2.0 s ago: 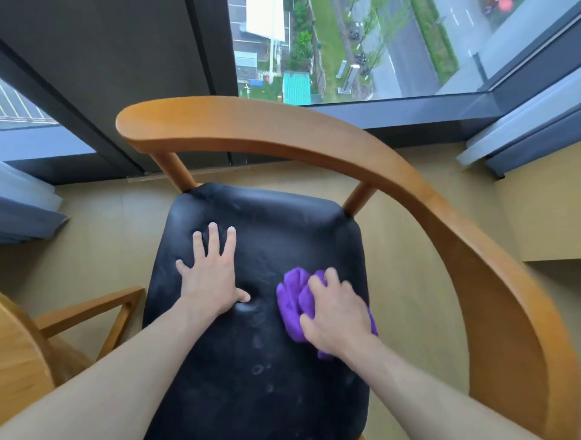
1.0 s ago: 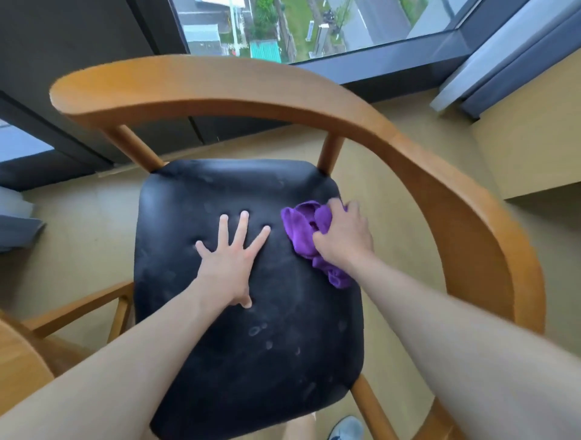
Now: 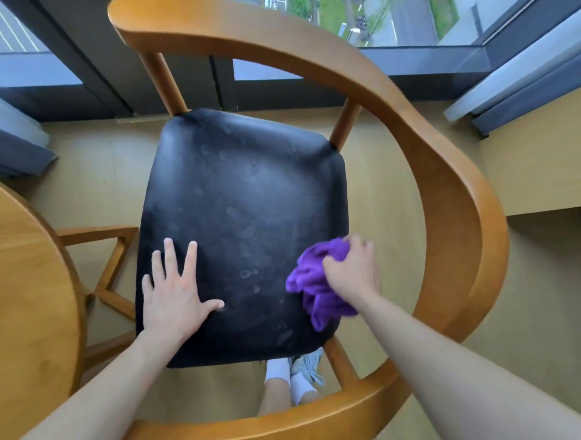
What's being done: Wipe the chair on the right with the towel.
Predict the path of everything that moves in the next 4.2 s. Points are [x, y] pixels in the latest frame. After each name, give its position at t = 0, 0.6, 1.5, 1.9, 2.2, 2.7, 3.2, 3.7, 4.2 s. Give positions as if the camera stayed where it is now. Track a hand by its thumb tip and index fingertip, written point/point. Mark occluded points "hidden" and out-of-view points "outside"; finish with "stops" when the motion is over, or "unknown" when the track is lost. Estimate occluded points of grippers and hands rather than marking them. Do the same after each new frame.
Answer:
purple towel: [318, 279] [325, 261] [236, 360] [242, 225] [241, 290] [218, 214] [217, 314] [190, 318] [140, 248]
left hand: [227, 301]/[191, 239] [235, 323]/[203, 253] [161, 309]/[187, 259] [166, 319]/[174, 272] [169, 322]/[177, 270] [184, 321]/[180, 276] [161, 332]/[161, 299] [133, 320]/[121, 280] [122, 379]/[114, 338]
right hand: [331, 258]/[339, 246] [336, 234]/[350, 223] [233, 329]/[247, 311] [244, 206]/[265, 186] [239, 333]/[233, 304] [219, 223]/[241, 192] [208, 297]/[209, 281] [189, 336]/[183, 310] [143, 265]/[147, 238]

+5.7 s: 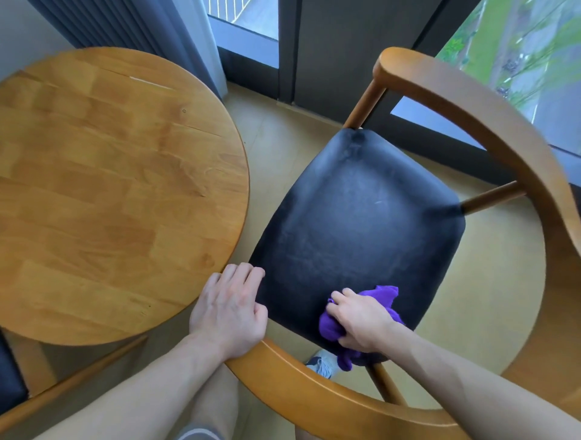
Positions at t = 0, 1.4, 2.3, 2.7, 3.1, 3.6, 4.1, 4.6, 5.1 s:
purple towel: [363, 313] outside hidden hidden outside outside [578, 408] [574, 298] [492, 158]
left hand: [258, 308]/[260, 282] outside unknown
right hand: [338, 334]/[335, 314] outside unknown

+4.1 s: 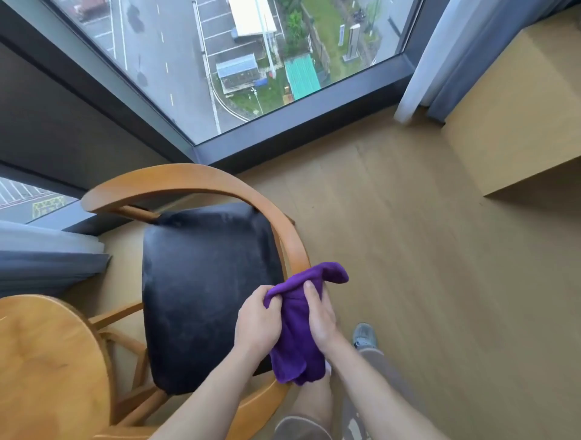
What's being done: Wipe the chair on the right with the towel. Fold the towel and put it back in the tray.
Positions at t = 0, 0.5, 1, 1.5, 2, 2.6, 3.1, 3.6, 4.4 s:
purple towel: [296, 322] [284, 243] [195, 198] [188, 189] [284, 248] [293, 351] [237, 422] outside outside
left hand: [274, 293]/[285, 295] [253, 225]/[262, 231] [164, 191]/[169, 197] [157, 189]/[166, 203] [265, 240]/[268, 259] [278, 346]/[271, 361] [212, 421]/[204, 422] outside unknown
right hand: [304, 281]/[303, 275] [259, 205]/[259, 215] [170, 171]/[185, 175] [153, 170]/[173, 178] [269, 216]/[270, 223] [302, 326]/[315, 306] [260, 397]/[291, 386] outside outside

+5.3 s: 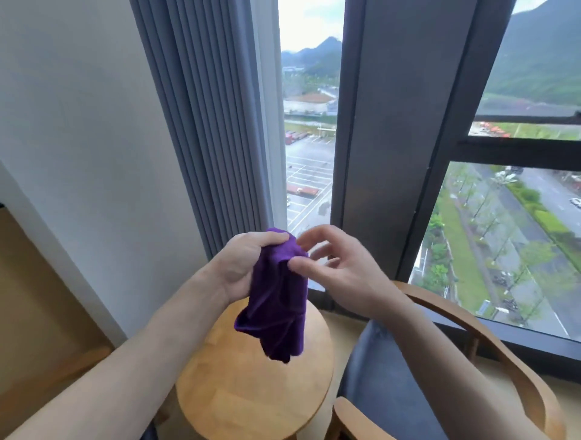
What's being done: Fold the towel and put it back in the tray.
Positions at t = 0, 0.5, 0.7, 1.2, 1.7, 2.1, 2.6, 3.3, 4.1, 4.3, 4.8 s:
purple towel: [279, 295] [265, 247] [267, 264] [305, 265] [307, 252] [279, 263] [297, 274] [271, 243] [248, 287] [243, 289] [283, 297]
left hand: [290, 240]/[298, 249] [262, 230]/[268, 206] [279, 224]/[280, 204] [236, 211]/[256, 206] [207, 281]/[231, 277] [281, 309]/[289, 280] [293, 197]/[305, 199] [272, 178]/[280, 183] [210, 241]/[218, 238] [199, 249]/[212, 252] [213, 240]/[212, 249]
right hand: [291, 262]/[297, 249] [268, 172]/[266, 188] [271, 157]/[269, 170] [332, 179]/[330, 172] [306, 130]/[313, 128] [245, 143]/[248, 139] [299, 207]/[297, 217] [306, 219]/[306, 244] [307, 219]/[296, 231] [320, 208]/[312, 223] [331, 188]/[324, 193]

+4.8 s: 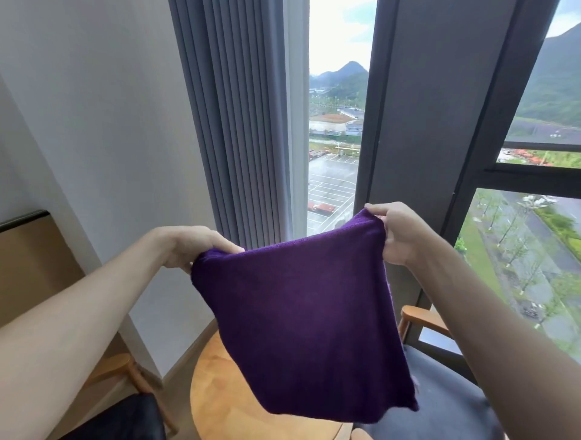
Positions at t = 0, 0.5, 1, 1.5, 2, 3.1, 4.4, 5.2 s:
purple towel: [309, 318] [297, 278] [310, 280] [314, 249] [302, 286] [278, 290] [317, 258] outside
left hand: [244, 257]/[242, 265] [239, 244]/[245, 221] [235, 220]/[244, 227] [242, 199]/[246, 206] [317, 201]/[318, 223] [237, 233]/[268, 231] [297, 216]/[292, 216] outside
right hand: [360, 212]/[352, 216] [362, 248]/[367, 204] [376, 213]/[367, 215] [390, 197]/[384, 200] [327, 220]/[305, 217] [329, 237]/[321, 233] [352, 241]/[351, 235] outside

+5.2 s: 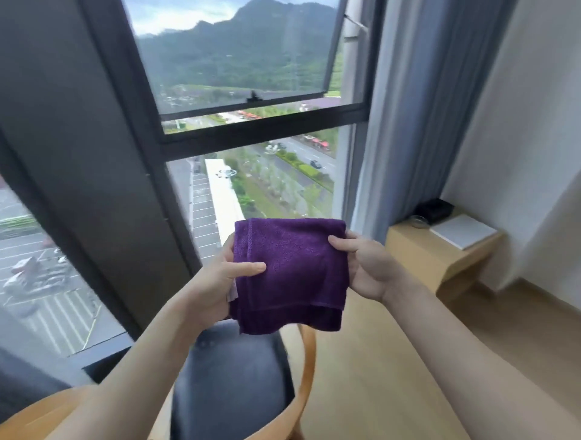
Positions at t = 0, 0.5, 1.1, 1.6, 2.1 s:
purple towel: [290, 272] [434, 256] [484, 218] [513, 210] [493, 211]
left hand: [267, 271]/[264, 232] [418, 251]/[413, 228] [466, 213]/[468, 196] [499, 206]/[494, 196] [480, 214]/[473, 207]
right hand: [326, 242]/[316, 233] [465, 246]/[454, 241] [509, 215]/[506, 208] [530, 204]/[525, 201] [499, 202]/[493, 201]

